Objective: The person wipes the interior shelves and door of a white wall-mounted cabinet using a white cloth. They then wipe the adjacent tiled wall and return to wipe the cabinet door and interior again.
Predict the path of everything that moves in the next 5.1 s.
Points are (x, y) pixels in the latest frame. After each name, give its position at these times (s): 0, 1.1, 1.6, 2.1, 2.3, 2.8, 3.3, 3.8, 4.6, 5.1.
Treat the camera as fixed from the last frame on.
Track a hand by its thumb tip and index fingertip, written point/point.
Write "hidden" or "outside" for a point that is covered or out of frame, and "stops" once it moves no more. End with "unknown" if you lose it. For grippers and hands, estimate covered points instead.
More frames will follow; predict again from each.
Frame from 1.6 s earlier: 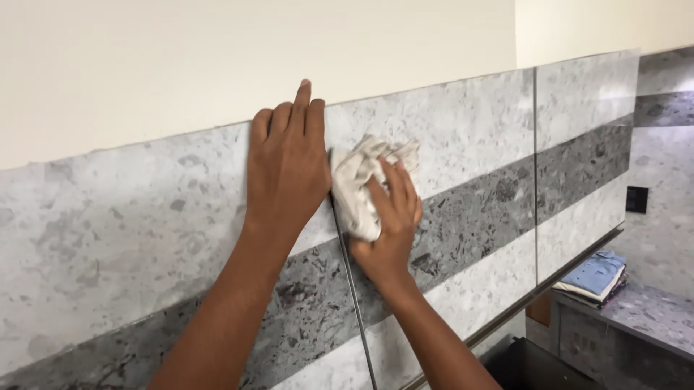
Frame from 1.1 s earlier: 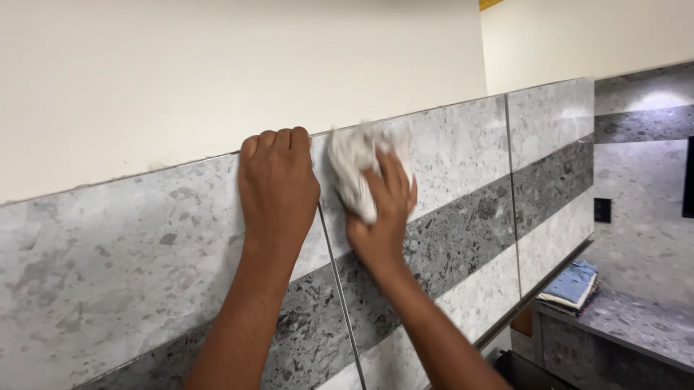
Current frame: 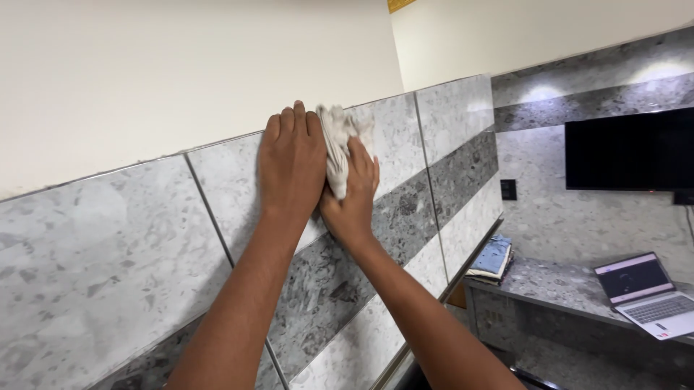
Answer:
white cloth: (340, 143) (416, 127) (418, 117) (425, 138) (427, 147) (437, 104) (456, 104) (439, 109) (451, 104) (435, 126)
left hand: (307, 145)/(301, 119) (307, 136)/(310, 131) (309, 136)/(309, 131) (322, 134)/(320, 123) (361, 127)/(354, 96) (393, 114)/(383, 78) (391, 114)/(382, 74) (392, 115)/(382, 75) stops
right hand: (327, 179)/(342, 142) (400, 142)/(410, 128) (405, 133)/(419, 120) (413, 150)/(426, 137) (416, 155)/(432, 137) (421, 115)/(428, 108) (441, 110)/(444, 106) (427, 116)/(433, 108) (439, 115)/(443, 111) (424, 136)/(431, 128)

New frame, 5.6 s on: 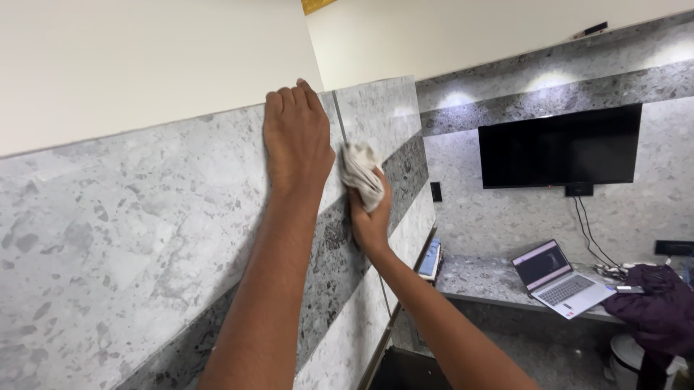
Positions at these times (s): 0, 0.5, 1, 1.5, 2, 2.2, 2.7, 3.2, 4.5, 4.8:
white cloth: (363, 173) (369, 193) (359, 201) (348, 189) (309, 201) (332, 216) (267, 195) (200, 233) outside outside
left hand: (309, 132)/(294, 82) (311, 134)/(298, 84) (297, 160)/(304, 105) (193, 182)/(201, 143) (72, 217)/(57, 191) (65, 222)/outside (73, 225)/outside (50, 229)/outside outside outside
right hand: (352, 181)/(372, 161) (357, 201)/(370, 181) (344, 209)/(348, 194) (332, 204)/(340, 193) (304, 216)/(319, 199) (308, 224)/(317, 209) (252, 226)/(290, 198) (196, 279)/(221, 231) outside outside

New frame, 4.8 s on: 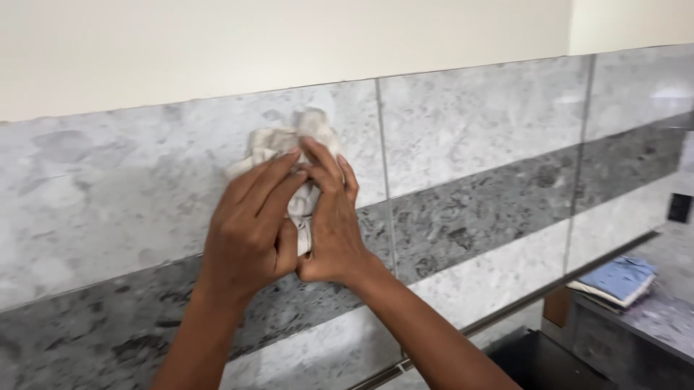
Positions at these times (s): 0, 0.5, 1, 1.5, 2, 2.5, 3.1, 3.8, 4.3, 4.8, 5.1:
white cloth: (293, 168) (217, 213) (136, 249) (86, 291) outside outside outside outside outside outside outside
left hand: (277, 214)/(292, 173) (215, 257)/(209, 222) (186, 260)/(148, 217) (162, 296)/(99, 248) (29, 332)/outside outside outside outside outside unknown
right hand: (290, 240)/(302, 164) (245, 276)/(235, 195) (202, 282)/(203, 211) (176, 307)/(169, 262) (82, 353)/(54, 310) outside outside outside outside outside outside

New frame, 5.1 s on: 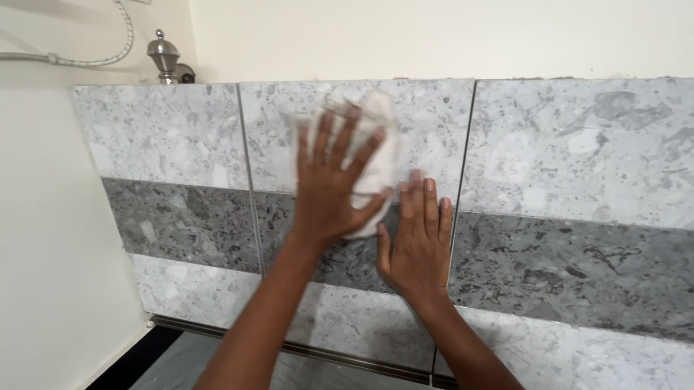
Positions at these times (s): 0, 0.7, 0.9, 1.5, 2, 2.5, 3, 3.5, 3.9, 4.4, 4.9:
white cloth: (356, 160) (308, 181) (344, 170) (406, 196) (434, 171) (283, 152) (413, 189) (357, 163) (315, 171) (272, 182) (278, 182)
left hand: (386, 187)/(370, 130) (332, 184)/(302, 148) (374, 176)/(350, 132) (438, 208)/(438, 164) (457, 180)/(453, 134) (301, 149)/(270, 118) (438, 196)/(438, 153) (356, 176)/(351, 127) (279, 167)/(271, 115) (229, 141)/(218, 100) (243, 134)/(211, 91)
right hand: (381, 226)/(408, 185) (405, 224)/(429, 190) (407, 228)/(431, 192) (475, 201)/(477, 169) (487, 199)/(497, 172) (472, 200)/(492, 169) (459, 204)/(484, 169) (355, 210)/(364, 151) (319, 224)/(315, 171) (272, 239)/(283, 182) (274, 235)/(291, 182)

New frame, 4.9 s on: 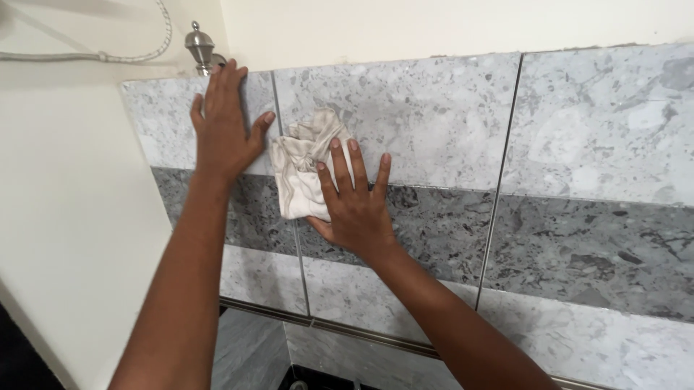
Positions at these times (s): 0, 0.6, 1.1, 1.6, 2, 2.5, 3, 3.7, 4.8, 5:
white cloth: (309, 163) (307, 163) (288, 160) (230, 176) (112, 189) outside outside outside (34, 119) outside
grey striped cabinet door with white inner face: (236, 209) (221, 208) (188, 230) (125, 249) (70, 258) (72, 239) (68, 235) (24, 233) stops
left hand: (272, 113)/(238, 68) (268, 107)/(228, 73) (210, 102)/(181, 70) (49, 113)/(41, 73) outside outside outside outside outside outside
right hand: (306, 217)/(322, 162) (319, 209)/(318, 165) (302, 201)/(302, 177) (239, 195)/(242, 175) (118, 201)/(118, 211) outside outside outside outside/(6, 126) outside

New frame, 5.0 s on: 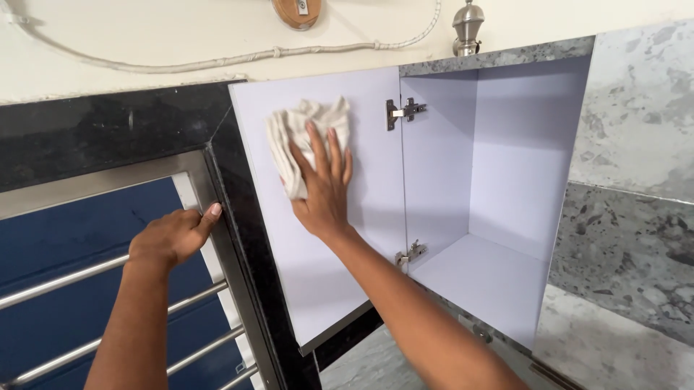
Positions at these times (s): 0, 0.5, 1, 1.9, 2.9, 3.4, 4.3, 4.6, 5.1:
white cloth: (307, 143) (320, 147) (332, 159) (377, 148) (371, 172) (375, 178) (331, 202) (282, 212) (284, 221)
left hand: (215, 203)/(195, 240) (208, 207)/(191, 245) (207, 211)/(190, 247) (202, 215)/(182, 248) (198, 217)/(172, 246) (195, 216)/(166, 249) (200, 215)/(174, 253) (204, 215)/(179, 250) (203, 218)/(180, 251)
right hand: (284, 173)/(287, 138) (299, 177)/(303, 143) (307, 184)/(314, 151) (347, 167)/(359, 138) (343, 199)/(351, 165) (343, 203)/(357, 174) (312, 233)/(310, 199) (280, 249)/(281, 204) (279, 259)/(285, 215)

